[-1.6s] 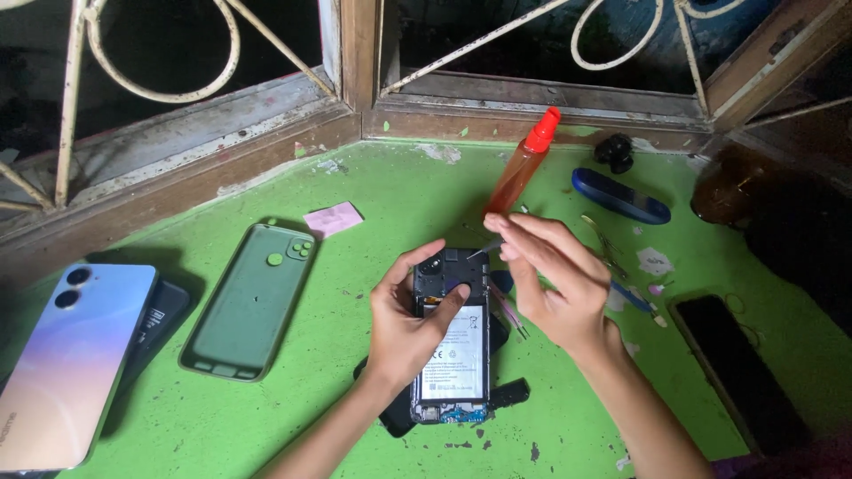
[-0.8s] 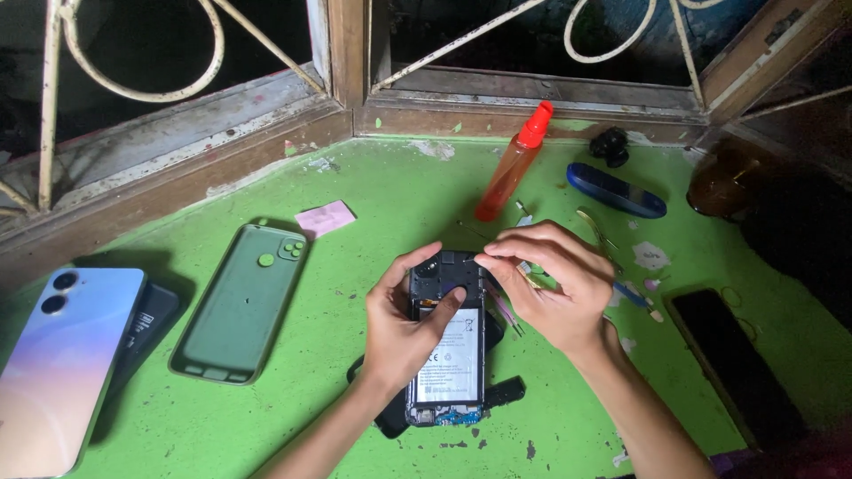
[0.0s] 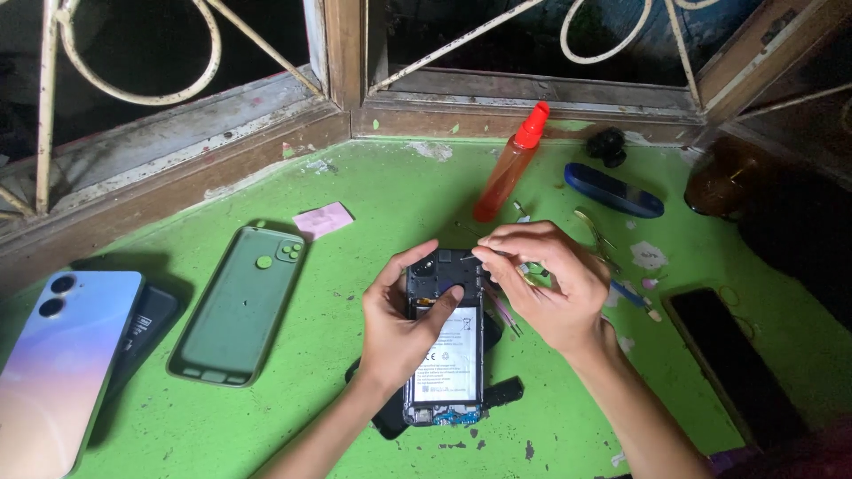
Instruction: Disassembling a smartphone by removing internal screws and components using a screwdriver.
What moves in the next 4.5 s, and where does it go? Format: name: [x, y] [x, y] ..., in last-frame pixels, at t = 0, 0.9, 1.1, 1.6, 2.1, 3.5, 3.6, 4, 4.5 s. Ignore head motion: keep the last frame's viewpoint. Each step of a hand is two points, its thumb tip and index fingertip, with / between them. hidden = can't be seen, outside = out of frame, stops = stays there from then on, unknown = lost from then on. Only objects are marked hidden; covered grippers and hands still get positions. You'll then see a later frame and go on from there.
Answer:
right hand: [481, 250]/[490, 244] [481, 254]/[482, 243] [479, 254]/[484, 246] [480, 247]/[475, 236] [488, 254]/[488, 247] [483, 251]/[484, 228] [490, 248]/[477, 219] [479, 258]/[474, 254] [480, 263]/[497, 260]

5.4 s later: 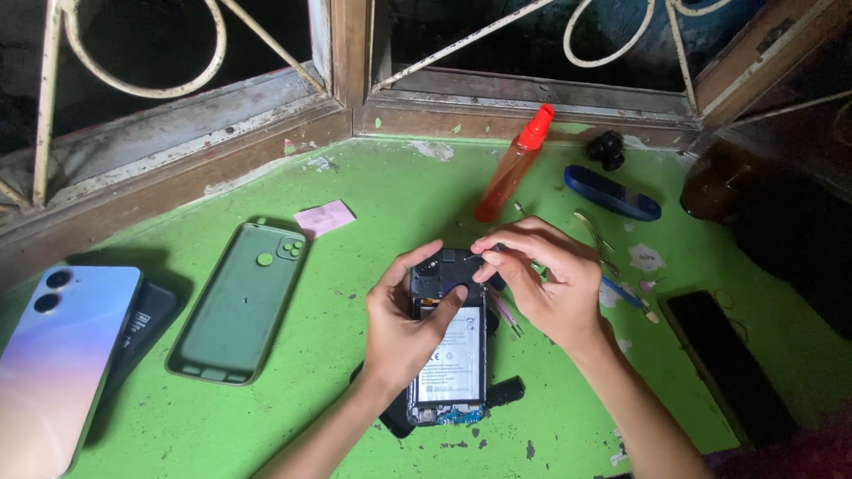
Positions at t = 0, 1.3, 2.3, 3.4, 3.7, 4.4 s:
opened smartphone with exposed battery: [447, 337] [451, 342] [451, 341] [422, 316] [378, 295] [396, 293]
small precision screwdriver: [487, 251] [517, 253] [520, 240] [524, 237] [474, 273] [234, 232]
left hand: [465, 295]/[442, 243] [473, 302]/[455, 251] [471, 301]/[451, 250] [442, 274]/[417, 217] [390, 250]/[363, 199] [359, 254]/[327, 209]
right hand: [492, 250]/[482, 244] [518, 246]/[551, 246] [523, 261]/[531, 241] [542, 230]/[542, 223] [482, 262]/[481, 254] [225, 235]/[239, 223]

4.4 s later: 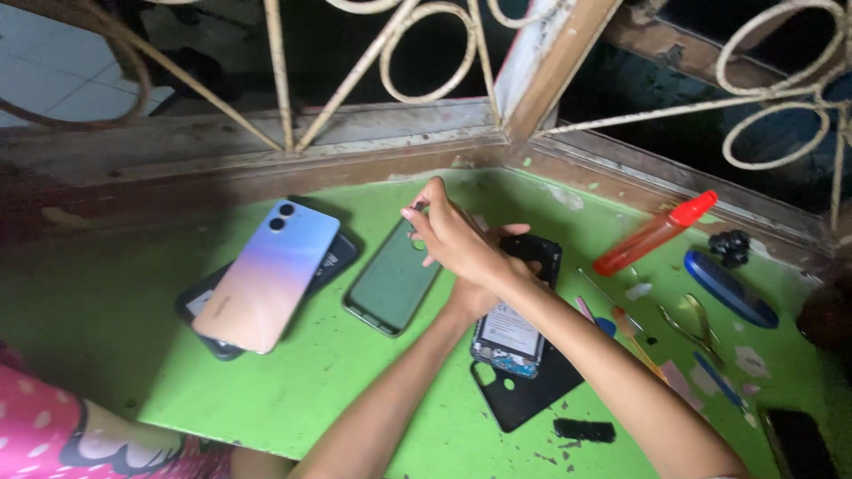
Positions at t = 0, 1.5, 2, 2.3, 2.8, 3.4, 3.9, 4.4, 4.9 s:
opened smartphone with exposed battery: [515, 310] [519, 325] stops
small precision screwdriver: [417, 217] [621, 279] [616, 280] [614, 285] [615, 285] [616, 280] [620, 283] [614, 284] [612, 287]
left hand: [494, 266]/[478, 221] [558, 298]/[556, 252] [560, 304]/[562, 260] stops
right hand: [412, 217]/[421, 211] [640, 274]/[644, 275] [618, 281]/[627, 250] [623, 287]/[612, 271] [623, 284]/[622, 273] [630, 282]/[621, 263] [621, 283]/[617, 264] [619, 284]/[626, 274] [613, 290]/[619, 275]

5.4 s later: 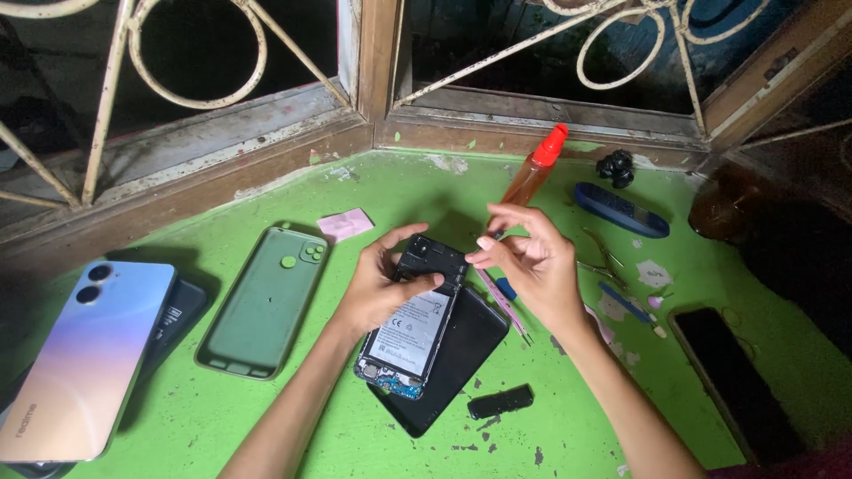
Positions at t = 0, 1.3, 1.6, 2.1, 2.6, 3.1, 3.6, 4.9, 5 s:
small precision screwdriver: [487, 242] [337, 225] [288, 261] [365, 224] [452, 212] [448, 212] [445, 214] [436, 226] [437, 224]
left hand: [445, 285]/[434, 225] [435, 280]/[424, 225] [430, 268]/[409, 215] [433, 279]/[424, 236] [457, 290]/[451, 252] [458, 288]/[453, 249] [452, 278]/[453, 241] [437, 275]/[447, 244] [438, 278]/[450, 247]
right hand: [485, 247]/[489, 212] [335, 229]/[334, 227] [279, 266]/[288, 262] [380, 201]/[374, 195] [459, 201]/[457, 197] [451, 205]/[447, 204] [446, 208]/[443, 206] [439, 218]/[418, 196] [433, 222]/[424, 193]

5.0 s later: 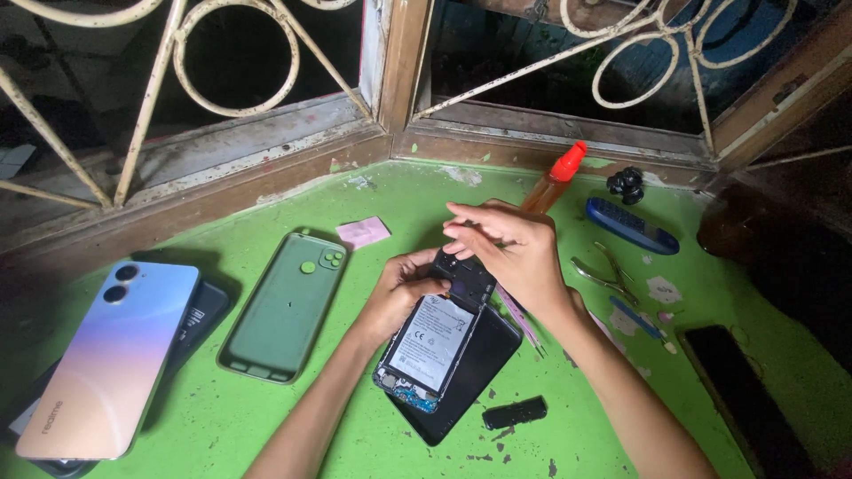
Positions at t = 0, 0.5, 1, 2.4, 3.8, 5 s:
opened smartphone with exposed battery: [434, 330] [434, 333] [434, 332] [434, 331] [440, 333] [450, 336]
small precision screwdriver: [458, 236] [453, 237] [454, 232] [452, 236] [456, 238] [330, 243]
right hand: [454, 233]/[446, 205] [447, 238]/[454, 223] [455, 233]/[440, 218] [459, 232]/[435, 210] [447, 244]/[462, 230] [329, 238]/[326, 235]

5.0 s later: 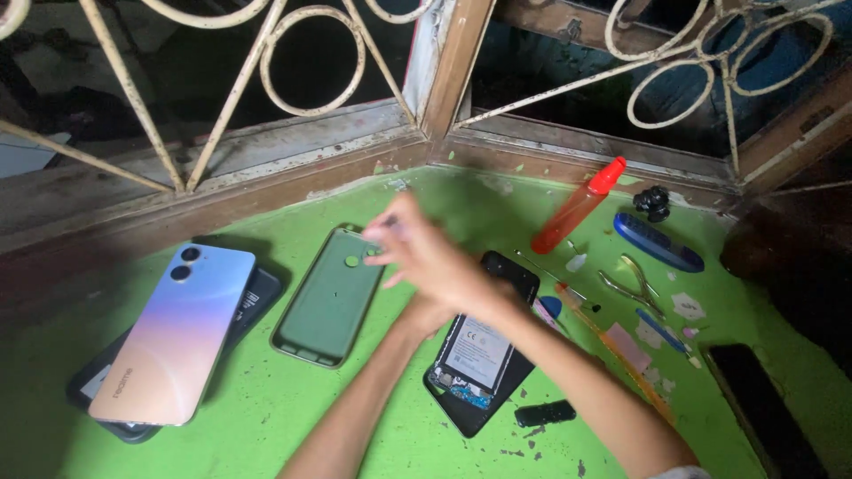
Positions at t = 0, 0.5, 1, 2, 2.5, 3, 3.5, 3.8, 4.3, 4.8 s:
small precision screwdriver: [383, 234] [511, 239] [504, 244] [498, 251] [495, 256] [500, 253] [498, 255] [497, 251] [496, 253] [524, 220]
left hand: [502, 280]/[507, 255] [498, 283]/[507, 255] [505, 281]/[514, 252] [470, 280]/[479, 260] [465, 281]/[476, 268] stops
right hand: [384, 230]/[379, 227] [513, 231]/[518, 225] [501, 242]/[509, 236] [506, 253]/[482, 239] [496, 255]/[476, 238] [506, 249]/[487, 236] [496, 252]/[479, 239] [499, 254]/[490, 243] [502, 256]/[481, 240] [528, 217]/[540, 208]

